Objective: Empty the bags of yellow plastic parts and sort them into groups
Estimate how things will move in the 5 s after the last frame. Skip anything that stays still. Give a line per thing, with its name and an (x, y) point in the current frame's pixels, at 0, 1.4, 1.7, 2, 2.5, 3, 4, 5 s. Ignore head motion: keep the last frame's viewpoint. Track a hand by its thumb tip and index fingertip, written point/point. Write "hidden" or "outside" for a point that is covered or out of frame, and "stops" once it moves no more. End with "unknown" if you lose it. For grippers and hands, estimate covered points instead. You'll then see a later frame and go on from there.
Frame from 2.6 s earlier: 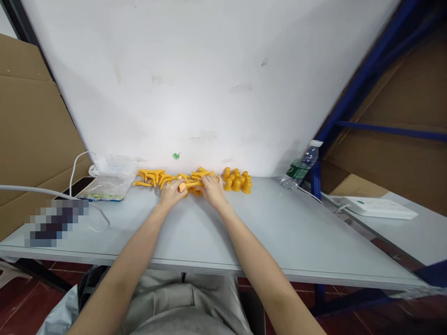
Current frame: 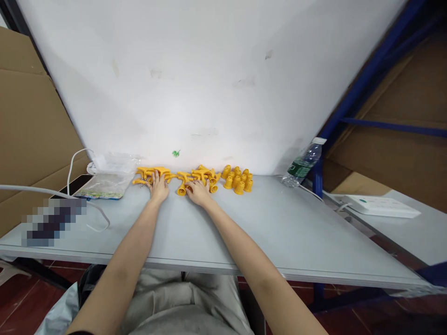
yellow plastic T-handle: hidden (181, 185) (182, 185) (182, 185) (182, 185) (183, 185) (159, 172) (157, 171)
yellow plastic cone: (190, 188) (199, 183) (199, 183) (199, 183) (198, 183) (199, 182) (229, 171) (232, 181)
left hand: (166, 184)/(167, 174) (183, 185)/(186, 180) (183, 185)/(186, 180) (183, 186)/(186, 180) (182, 187)/(185, 181) (183, 187)/(186, 180) (162, 178)/(163, 173) (165, 183)/(164, 173)
right hand: (187, 188)/(184, 186) (198, 184)/(193, 180) (197, 184)/(193, 179) (199, 183)/(193, 181) (196, 185)/(193, 180) (199, 183)/(197, 179) (224, 168)/(227, 167) unknown

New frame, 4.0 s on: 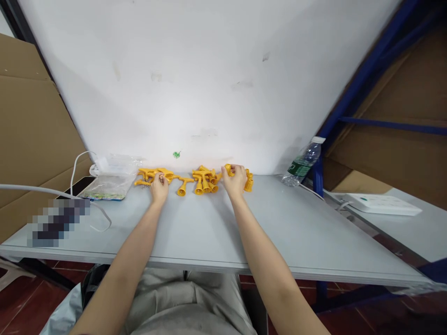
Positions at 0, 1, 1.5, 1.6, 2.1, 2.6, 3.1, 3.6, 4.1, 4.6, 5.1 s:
yellow plastic cone: (229, 170) (233, 181) (235, 186) (235, 186) (235, 186) (235, 186) (235, 186) (235, 186) (235, 186) (235, 186) hidden
yellow plastic T-handle: (180, 179) (180, 179) (180, 179) (180, 179) (186, 184) (184, 181) (182, 180) (182, 185) (182, 186) (182, 186) (166, 175)
yellow plastic cone: (182, 190) (182, 190) (182, 190) (182, 192) (191, 194) (195, 189) (196, 185) (197, 187) (199, 186) (200, 184) (227, 178)
left hand: (163, 178)/(164, 173) (166, 183)/(166, 174) (169, 185)/(169, 173) (169, 185)/(170, 174) (170, 187)/(172, 179) (174, 188)/(174, 179) (182, 184)/(183, 172) (182, 186)/(185, 180) (183, 188)/(186, 181) (183, 188)/(186, 181) (167, 180)/(169, 174)

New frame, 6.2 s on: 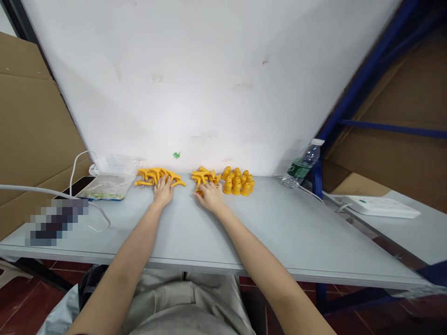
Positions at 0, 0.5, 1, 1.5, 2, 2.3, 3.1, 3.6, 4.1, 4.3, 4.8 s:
yellow plastic T-handle: hidden hidden (200, 176) (191, 174) (178, 170) (176, 179) (181, 185) (180, 186) (178, 187) (183, 185) (183, 186)
yellow plastic cone: (200, 193) (198, 192) (198, 193) (199, 187) (194, 183) (194, 183) (198, 185) stops
left hand: (171, 186)/(171, 176) (173, 186)/(176, 183) (174, 187)/(175, 180) (178, 184)/(181, 174) (177, 180)/(179, 169) (176, 181)/(180, 176) (183, 187)/(187, 182) (181, 189)/(185, 186) (182, 191)/(183, 188) (186, 188)/(189, 185) (185, 188)/(189, 185)
right hand: (195, 193)/(198, 190) (191, 196)/(194, 190) (191, 197)/(194, 191) (197, 186)/(195, 182) (195, 190)/(191, 182) (199, 189)/(192, 181) (198, 187)/(195, 184) stops

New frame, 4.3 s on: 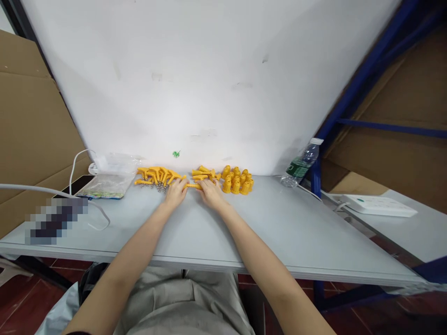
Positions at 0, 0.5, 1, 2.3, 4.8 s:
yellow plastic cone: (198, 186) (198, 186) (198, 186) (200, 184) (234, 192)
right hand: (198, 188)/(194, 183) (197, 186)/(195, 184) (197, 186)/(195, 185) (204, 184)/(197, 183) (203, 192)/(203, 187)

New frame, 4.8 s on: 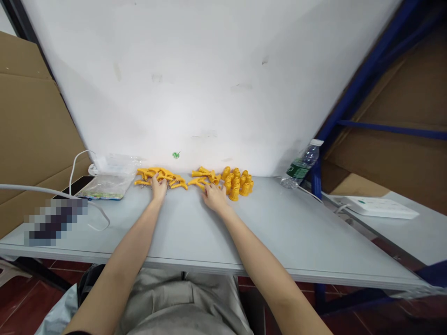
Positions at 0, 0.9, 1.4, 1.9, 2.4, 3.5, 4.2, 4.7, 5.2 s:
yellow plastic T-handle: (195, 181) (183, 184) (183, 183) (183, 185) (182, 184) (169, 175) (162, 174) (162, 173) hidden
yellow plastic cone: (206, 188) (199, 188) (199, 187) (198, 187) (198, 186) (199, 184) (201, 185) (252, 180) (247, 193)
right hand: (203, 193)/(203, 188) (201, 189)/(196, 185) (198, 188)/(196, 184) (197, 189)/(195, 185) (199, 187)/(196, 184) (201, 186)/(197, 182) (201, 186)/(200, 183) (250, 180)/(254, 176) (244, 182)/(248, 180)

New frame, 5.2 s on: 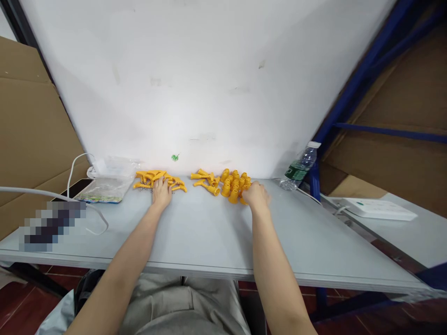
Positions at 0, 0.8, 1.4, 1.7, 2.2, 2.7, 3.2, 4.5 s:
yellow plastic T-handle: (199, 183) (196, 187) (188, 182) (185, 182) (183, 182) (183, 183) (184, 179) (162, 174)
yellow plastic cone: (213, 191) (208, 195) (203, 187) (201, 187) (198, 190) (195, 188) (198, 184) (257, 191)
left hand: (169, 187)/(169, 179) (170, 187)/(170, 177) (187, 192)/(191, 183) (184, 192)/(188, 180) (183, 188)/(188, 183) (182, 184)/(187, 181) (184, 181)/(189, 176) (166, 185)/(173, 182)
right hand: (243, 184)/(246, 182) (207, 196)/(205, 193) (205, 189)/(199, 184) (203, 189)/(196, 184) (198, 192)/(198, 189) (197, 191)/(197, 189) (198, 187)/(198, 183) (253, 188)/(257, 186)

